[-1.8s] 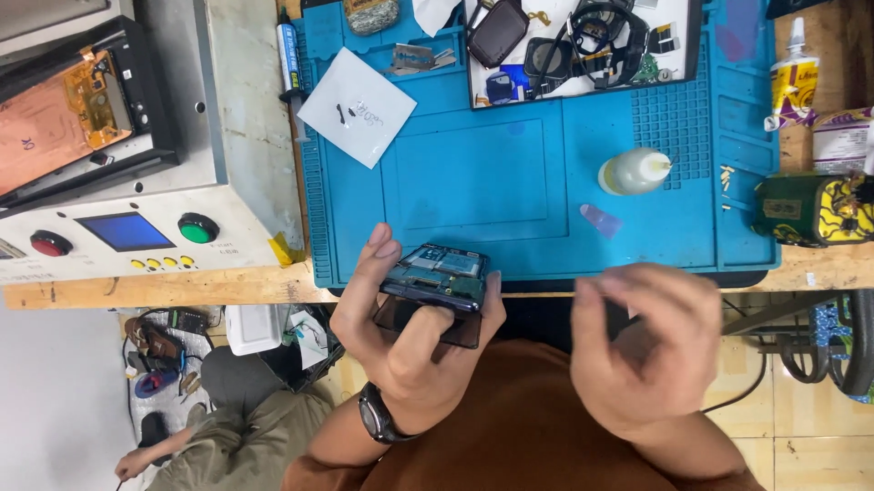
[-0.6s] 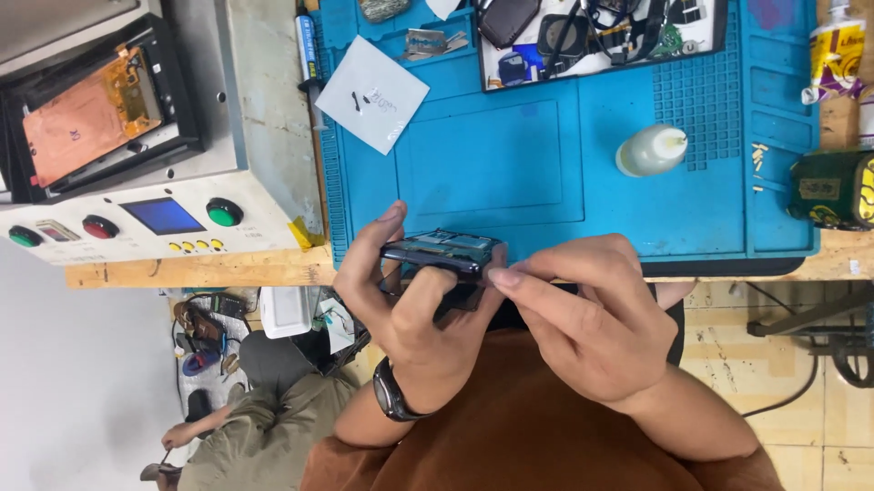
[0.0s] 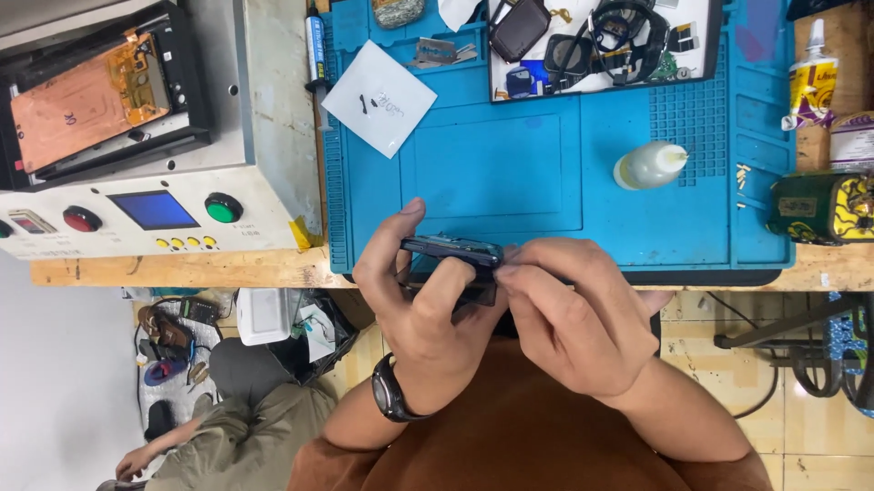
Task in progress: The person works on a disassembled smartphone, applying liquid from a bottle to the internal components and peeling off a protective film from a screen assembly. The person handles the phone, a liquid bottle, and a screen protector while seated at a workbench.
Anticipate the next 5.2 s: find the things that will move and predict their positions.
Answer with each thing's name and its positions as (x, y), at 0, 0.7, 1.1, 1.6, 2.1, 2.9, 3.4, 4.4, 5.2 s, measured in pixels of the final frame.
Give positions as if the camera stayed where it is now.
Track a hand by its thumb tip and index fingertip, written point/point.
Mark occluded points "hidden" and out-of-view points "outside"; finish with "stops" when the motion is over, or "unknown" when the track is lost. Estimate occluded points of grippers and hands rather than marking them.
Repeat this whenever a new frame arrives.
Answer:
disassembled smartphone: (452, 255) (456, 253) (459, 257) (461, 255) (464, 255) (473, 257) stops
left hand: (490, 253)/(463, 271) (494, 257)/(469, 268) (499, 258)/(467, 277) (497, 257)/(462, 276) (496, 260)/(462, 276) (497, 258)/(469, 279) (491, 257)/(466, 284) (499, 257)/(464, 282) (498, 260)/(462, 289)
right hand: (511, 273)/(509, 270) (525, 267)/(523, 263) (525, 272)/(523, 268) (527, 277)/(520, 270) (526, 274)/(519, 269) (521, 277)/(526, 271) (520, 283)/(520, 275) (530, 277)/(525, 268) (519, 285)/(518, 275)

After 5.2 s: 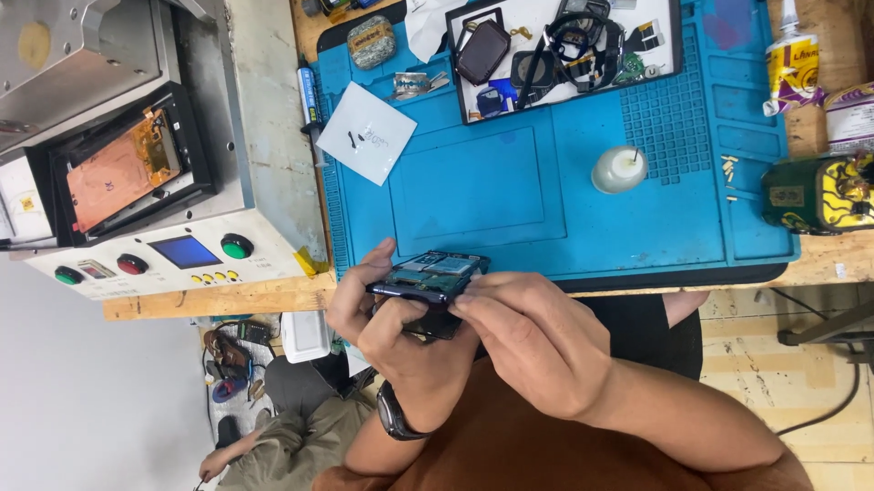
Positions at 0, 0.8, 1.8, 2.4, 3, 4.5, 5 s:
disassembled smartphone: (429, 278) (429, 278) (401, 315) (358, 305) (375, 280) (356, 280) (347, 273)
left hand: (453, 278)/(411, 309) (459, 273)/(409, 309) (449, 293)/(394, 329) (411, 304)/(348, 319) (424, 290)/(371, 283) (408, 285)/(347, 288) (400, 281)/(334, 283)
right hand: (466, 302)/(461, 293) (474, 289)/(469, 288) (505, 268)/(499, 254) (122, 6)/outside unknown

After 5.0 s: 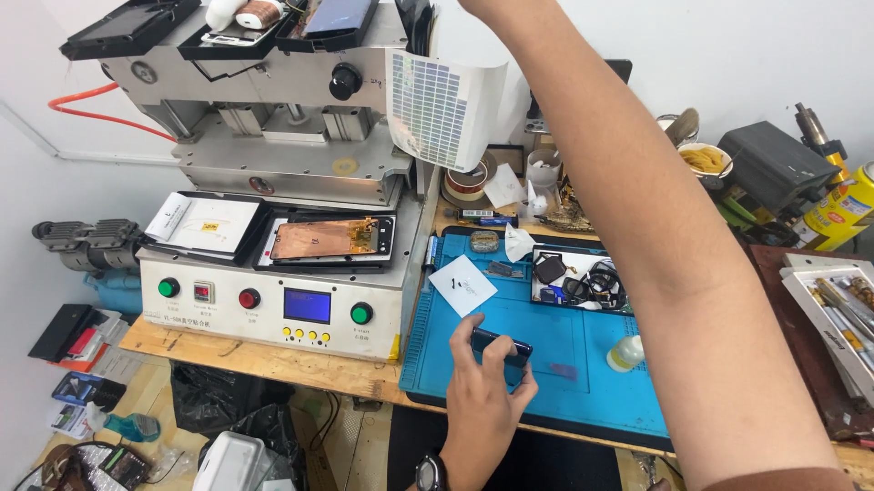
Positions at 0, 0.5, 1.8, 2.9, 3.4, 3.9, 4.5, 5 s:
black printed screen protector sheet: hidden hidden (553, 348) (530, 348) (519, 328) (509, 326) (492, 320) (507, 311)
left hand: (522, 370)/(509, 344) (526, 376)/(512, 362) (529, 373)/(525, 358) (526, 374)/(521, 360) (530, 369)/(535, 350) (532, 371)/(532, 342) (526, 374)/(527, 339) (488, 328)/(482, 304)

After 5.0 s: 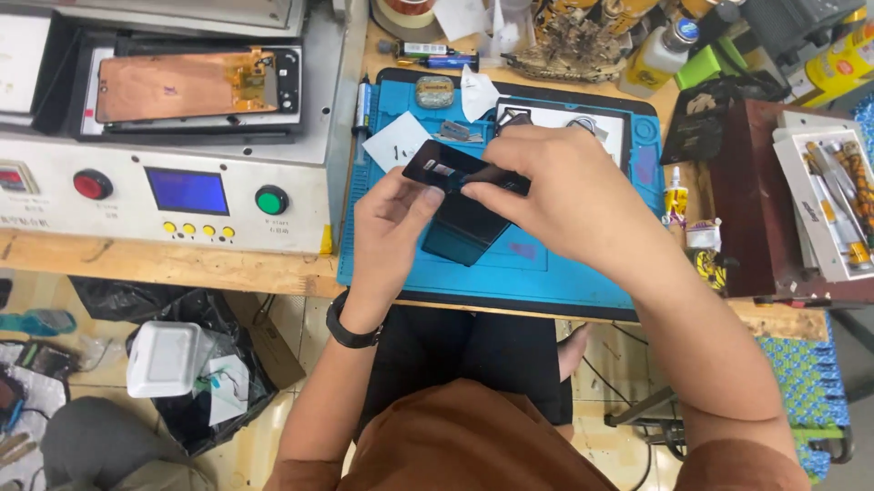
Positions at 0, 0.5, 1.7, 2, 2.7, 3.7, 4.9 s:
black printed screen protector sheet: (462, 170) (485, 187) (481, 164) (478, 165) (477, 167) (468, 163) (460, 165)
left hand: (436, 193)/(427, 162) (426, 180)/(433, 176) (426, 170)/(428, 162) (424, 172)/(428, 164) (426, 177)/(424, 165) (425, 173)/(424, 161) (423, 180)/(425, 171)
right hand: (471, 190)/(508, 189) (520, 224)/(529, 214) (518, 196)/(524, 191) (519, 193)/(525, 188) (521, 194)/(522, 187) (513, 183)/(513, 178) (511, 188)/(507, 182)

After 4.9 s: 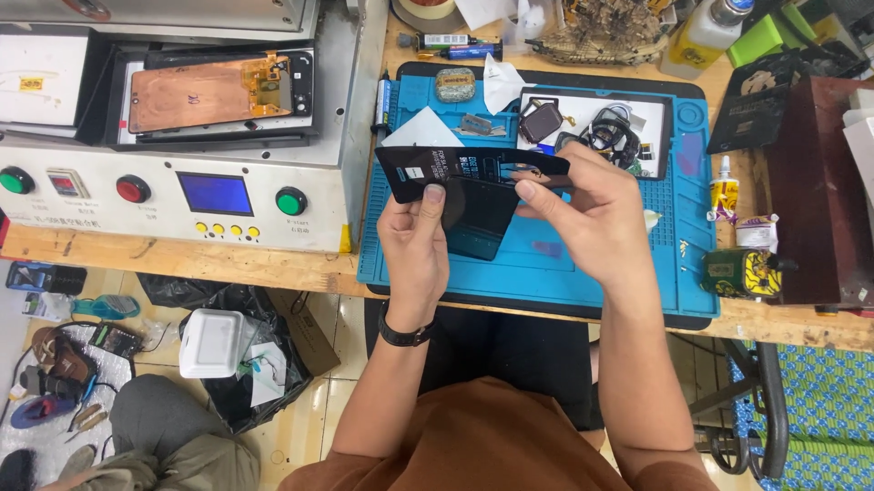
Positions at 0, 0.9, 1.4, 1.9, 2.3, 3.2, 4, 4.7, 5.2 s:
disassembled smartphone: (478, 218) (479, 229) (486, 225) (483, 230) (484, 227) (486, 223) (477, 236) (475, 234) (473, 230)
black printed screen protector sheet: (471, 165) (477, 178) (478, 175) (483, 180) (487, 177) (487, 174) (472, 203) (472, 201) (466, 206)
left hand: (433, 181)/(435, 172) (439, 183)/(431, 177) (444, 177)/(434, 170) (447, 180)/(436, 168) (453, 176)/(441, 166) (453, 175)/(444, 161) (441, 200)/(437, 194) stops
right hand: (524, 188)/(520, 182) (534, 209)/(534, 199) (535, 209)/(533, 210) (527, 209)/(527, 209) (527, 207)/(526, 206) (526, 206)/(525, 213) (524, 224)/(520, 224) (514, 219)/(513, 224) (513, 228)/(513, 229)

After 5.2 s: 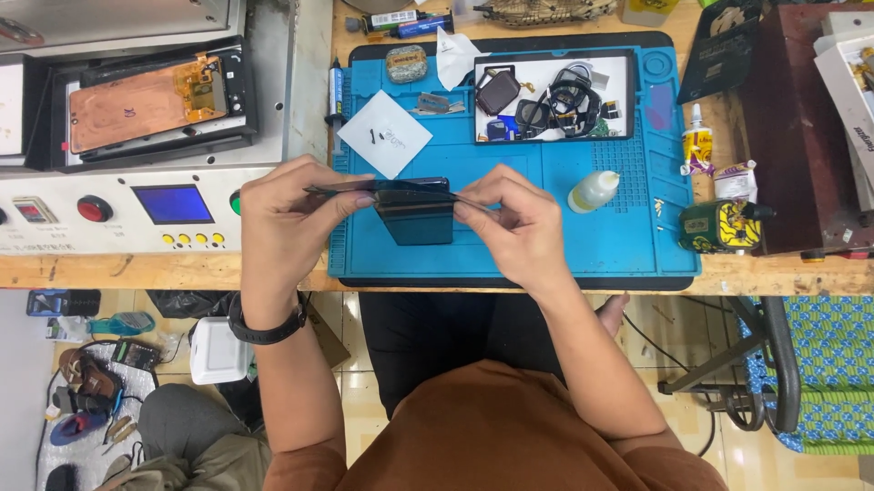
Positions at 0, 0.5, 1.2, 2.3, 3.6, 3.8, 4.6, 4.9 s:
disassembled smartphone: (415, 213) (415, 214) (406, 212) (387, 215) (393, 204) (396, 201) stops
black printed screen protector sheet: (404, 188) (404, 191) (406, 161) (395, 163) (398, 156) stops
left hand: (375, 191)/(366, 181) (376, 190)/(368, 184) (362, 182)/(346, 174) (335, 199)/(339, 196) (334, 196)/(331, 181) (330, 197)/(331, 183) stops
right hand: (460, 205)/(458, 206) (458, 207)/(460, 210) (463, 186)/(460, 179) (447, 182)/(454, 172) (447, 187)/(460, 166) (456, 185)/(467, 173) (453, 189)/(465, 179) (459, 189)/(470, 183)

